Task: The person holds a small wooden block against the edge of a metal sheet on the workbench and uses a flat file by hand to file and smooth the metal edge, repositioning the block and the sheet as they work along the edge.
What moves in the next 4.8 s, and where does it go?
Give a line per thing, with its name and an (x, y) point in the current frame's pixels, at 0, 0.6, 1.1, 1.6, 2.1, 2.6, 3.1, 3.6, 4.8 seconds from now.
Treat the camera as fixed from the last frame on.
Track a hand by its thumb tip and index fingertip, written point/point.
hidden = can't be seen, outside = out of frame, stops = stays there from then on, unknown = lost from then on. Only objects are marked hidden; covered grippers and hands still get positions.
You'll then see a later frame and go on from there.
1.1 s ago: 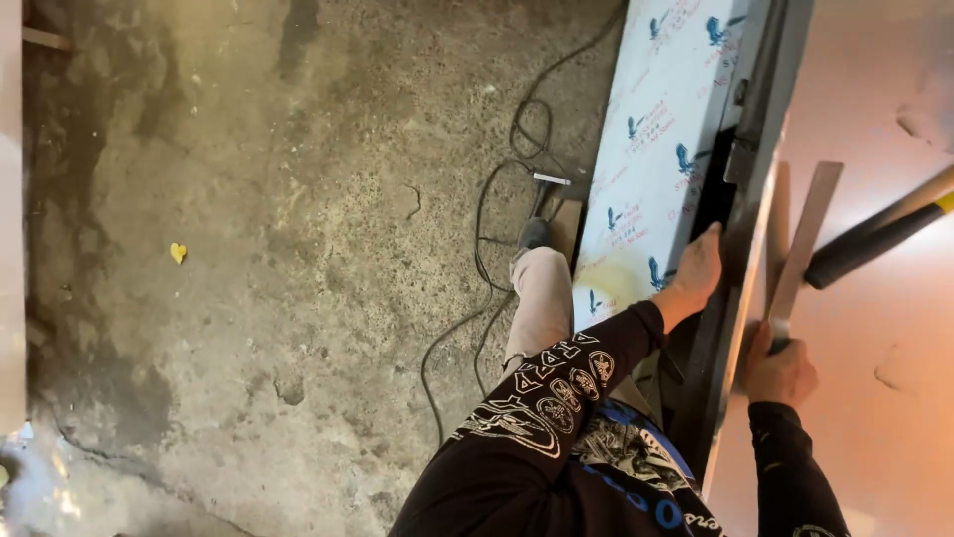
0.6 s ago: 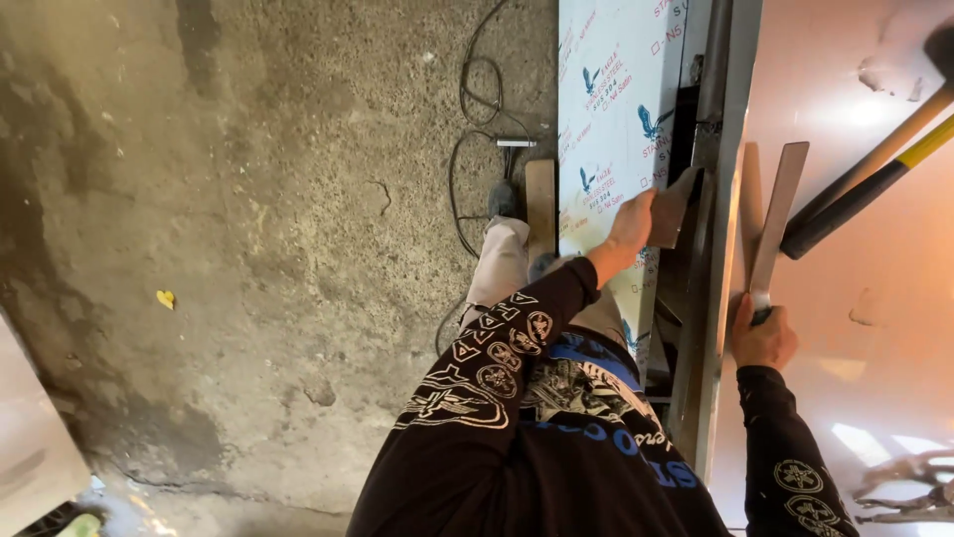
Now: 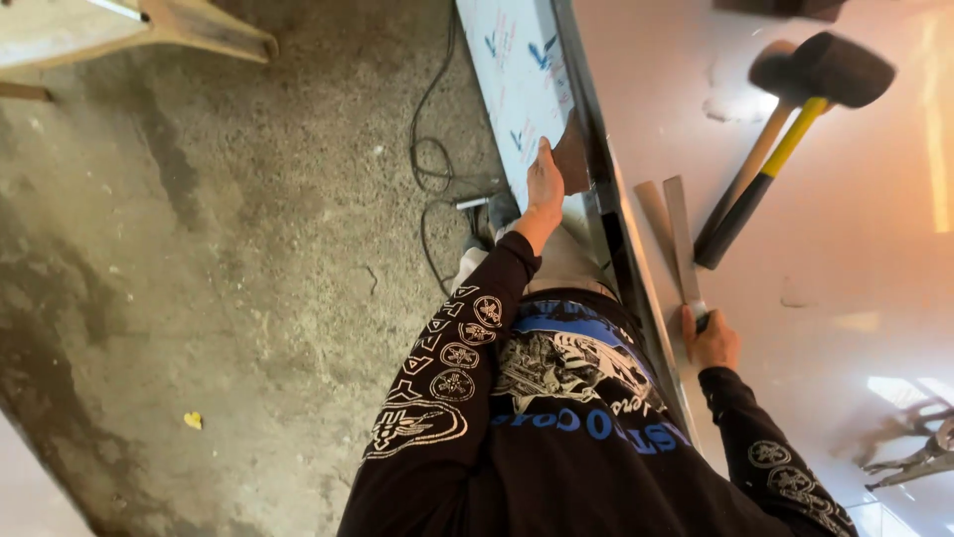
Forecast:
flat metal file: (683, 251) (669, 215) (765, 204) (743, 117) (662, 82) (624, 74) (611, 63) (863, 12) outside
small dark block: (569, 157) (577, 148) (576, 144) (573, 134) (572, 95) (545, 64) (558, 61) (553, 61) (525, 23)
left hand: (543, 144)/(550, 149) (555, 131)/(563, 131) (552, 133)/(553, 134) (554, 115)/(561, 114) (542, 81)/(548, 86) (520, 66)/(534, 82) (531, 50)/(534, 51) (526, 48)/(535, 54) (499, 8)/(512, 28)
right hand: (685, 307)/(707, 324) (689, 279)/(699, 293) (736, 201)/(739, 223) (741, 152)/(739, 176) (674, 154)/(678, 182) (642, 160)/(660, 175) (635, 138)/(648, 171) (777, 56)/(749, 73) outside/(717, 11)

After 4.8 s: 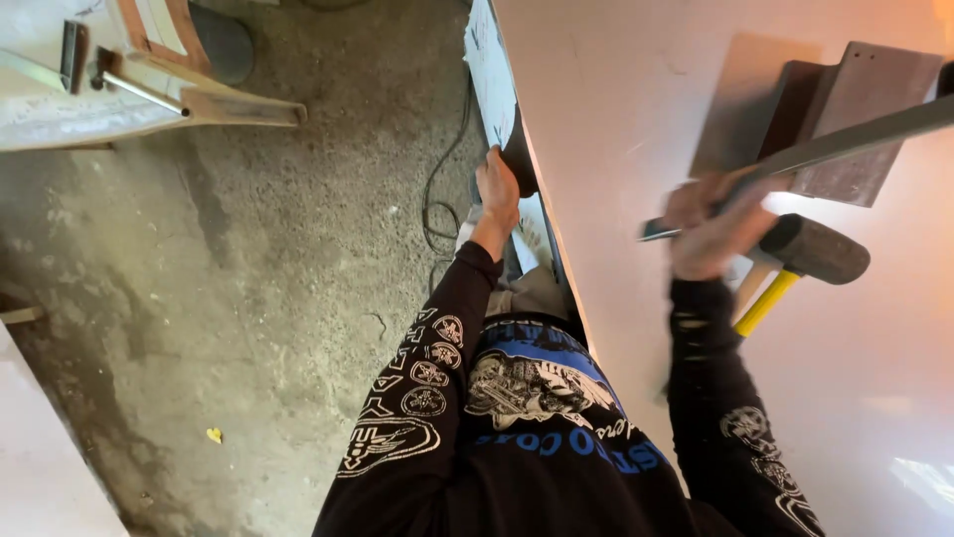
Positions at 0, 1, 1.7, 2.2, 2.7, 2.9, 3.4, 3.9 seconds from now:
flat metal file: (805, 155) (569, 116) (561, 140) (526, 130) (641, 209) (573, 149) (603, 160) (590, 187)
small dark block: (519, 157) (505, 125) (482, 112) (478, 106) (501, 113) (509, 132) (530, 150) (534, 181)
left hand: (493, 147)/(508, 156) (483, 139)/(483, 136) (456, 93)/(469, 93) (454, 98)/(465, 101) (472, 93)/(477, 103) (478, 118)/(491, 123) (501, 140)/(513, 157) (512, 180)/(523, 179)
right hand: (710, 190)/(683, 208) (584, 215)/(601, 233) (574, 218)/(587, 242) (575, 182)/(588, 192) (630, 188)/(634, 207) (595, 218)/(619, 233) (624, 231)/(648, 248) (621, 275)/(647, 291)

